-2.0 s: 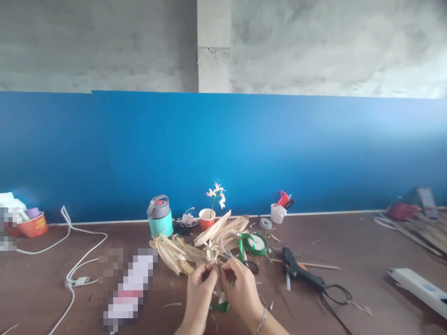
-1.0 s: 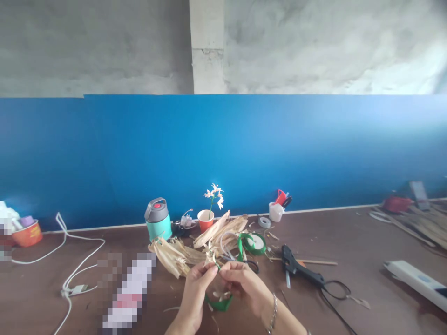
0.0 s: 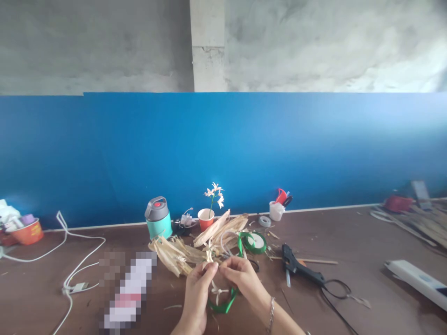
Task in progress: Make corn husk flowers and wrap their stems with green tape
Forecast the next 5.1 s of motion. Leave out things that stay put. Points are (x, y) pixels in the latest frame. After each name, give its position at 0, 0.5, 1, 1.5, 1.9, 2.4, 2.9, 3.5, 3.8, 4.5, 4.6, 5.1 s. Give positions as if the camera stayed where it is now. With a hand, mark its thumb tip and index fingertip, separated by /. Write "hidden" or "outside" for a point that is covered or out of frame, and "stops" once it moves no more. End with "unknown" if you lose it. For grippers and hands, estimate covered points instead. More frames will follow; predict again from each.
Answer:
green tape strip: (224, 306) (226, 303) (228, 297) (223, 282) (223, 283) (214, 278) (221, 282) (221, 281) (221, 283) (222, 291) (222, 291) (216, 309)
left hand: (218, 263)/(218, 271) (220, 264)/(220, 272) (222, 266)/(221, 275) (220, 271)/(219, 281) (222, 271)/(221, 278) (219, 272)/(222, 278) (223, 272)/(223, 281) (218, 275)/(221, 280) (217, 276)/(220, 282) (223, 273)/(221, 280) stops

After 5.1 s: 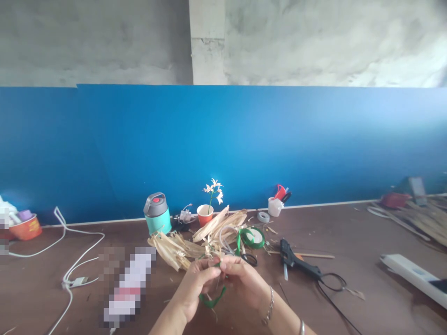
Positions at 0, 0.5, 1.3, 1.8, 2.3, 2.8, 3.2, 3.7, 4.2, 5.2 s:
green tape strip: (215, 301) (222, 284) (220, 278) (220, 278) (216, 275) (222, 286) (216, 305) (217, 304) (220, 283) (216, 305)

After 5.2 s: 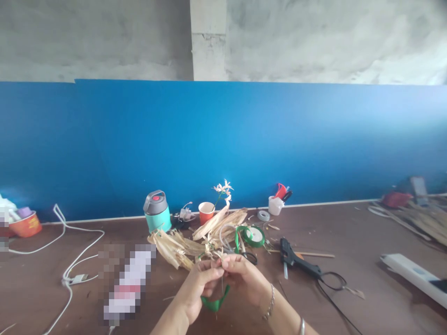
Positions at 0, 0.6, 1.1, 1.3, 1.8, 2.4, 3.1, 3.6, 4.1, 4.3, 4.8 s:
green tape strip: (216, 303) (222, 290) (222, 283) (221, 285) (222, 287) (216, 300) (221, 282) (221, 289) stops
right hand: (222, 265)/(220, 268) (221, 266)/(227, 270) (222, 267)/(226, 269) (222, 267)/(226, 270) (221, 270)/(229, 274) (220, 264)/(219, 269) unknown

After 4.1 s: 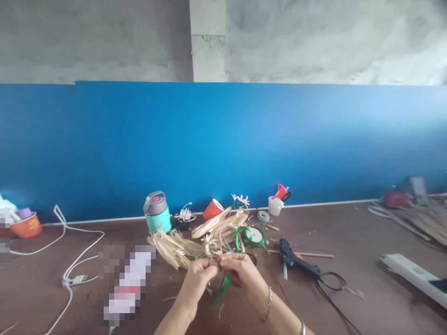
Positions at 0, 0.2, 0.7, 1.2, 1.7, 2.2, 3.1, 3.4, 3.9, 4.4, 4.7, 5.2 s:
green tape strip: (223, 288) (223, 287) (222, 290) (222, 283) (221, 285) (220, 284) (219, 292) (220, 292) (224, 298) stops
left hand: (222, 268)/(222, 274) (222, 267)/(218, 275) (222, 268)/(216, 278) (222, 269)/(221, 277) (221, 269)/(217, 276) (225, 269)/(223, 280) (218, 258)/(218, 266) (219, 259)/(219, 263) (218, 257)/(219, 258) (214, 259)/(215, 260) stops

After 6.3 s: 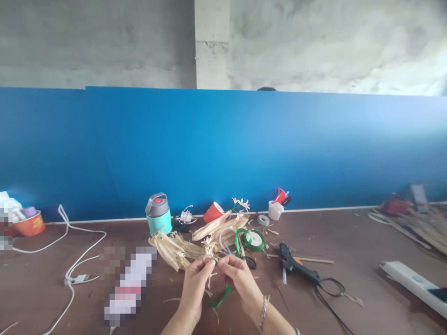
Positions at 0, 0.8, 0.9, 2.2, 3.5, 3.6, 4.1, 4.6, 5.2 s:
green tape strip: (223, 297) (221, 303) (223, 298) (209, 292) (222, 307) (223, 307) (224, 297) (214, 297) (222, 299)
left hand: (217, 260)/(214, 270) (216, 260)/(215, 268) (217, 259)/(215, 268) (217, 263)/(214, 272) (219, 264)/(215, 271) (218, 263)/(215, 271) (216, 259)/(215, 268) (224, 270)/(219, 277) (219, 262)/(213, 271)
right hand: (217, 262)/(221, 271) (217, 265)/(218, 275) (215, 264)/(220, 274) (219, 274)/(221, 278) (221, 268)/(222, 271) (221, 268)/(222, 272) (214, 265)/(219, 271) (226, 280)/(225, 282) (219, 266)/(224, 271)

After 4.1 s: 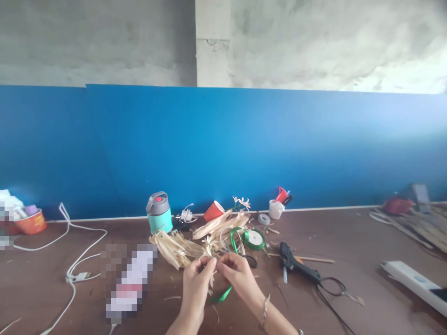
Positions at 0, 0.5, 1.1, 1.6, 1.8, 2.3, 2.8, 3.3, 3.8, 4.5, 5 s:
green tape strip: (224, 295) (214, 295) (222, 297) (225, 304) (224, 304) (225, 305) (221, 297) (222, 296) (228, 308) (227, 304) (228, 308)
left hand: (217, 258)/(216, 266) (225, 268)/(220, 276) (220, 261)/(214, 270) (217, 262)/(217, 270) (217, 261)/(217, 266) (219, 261)/(220, 269) (213, 260)/(220, 257) (210, 260)/(218, 261) (210, 262)/(216, 264) (209, 262)/(214, 267) (210, 264)/(215, 269)
right hand: (214, 264)/(220, 270) (226, 278)/(226, 281) (220, 265)/(225, 270) (224, 265)/(225, 273) (223, 264)/(222, 273) (225, 262)/(217, 265) (227, 259)/(220, 264) (225, 263)/(218, 257) (217, 264)/(216, 270) (219, 267)/(214, 276) (216, 264)/(218, 275)

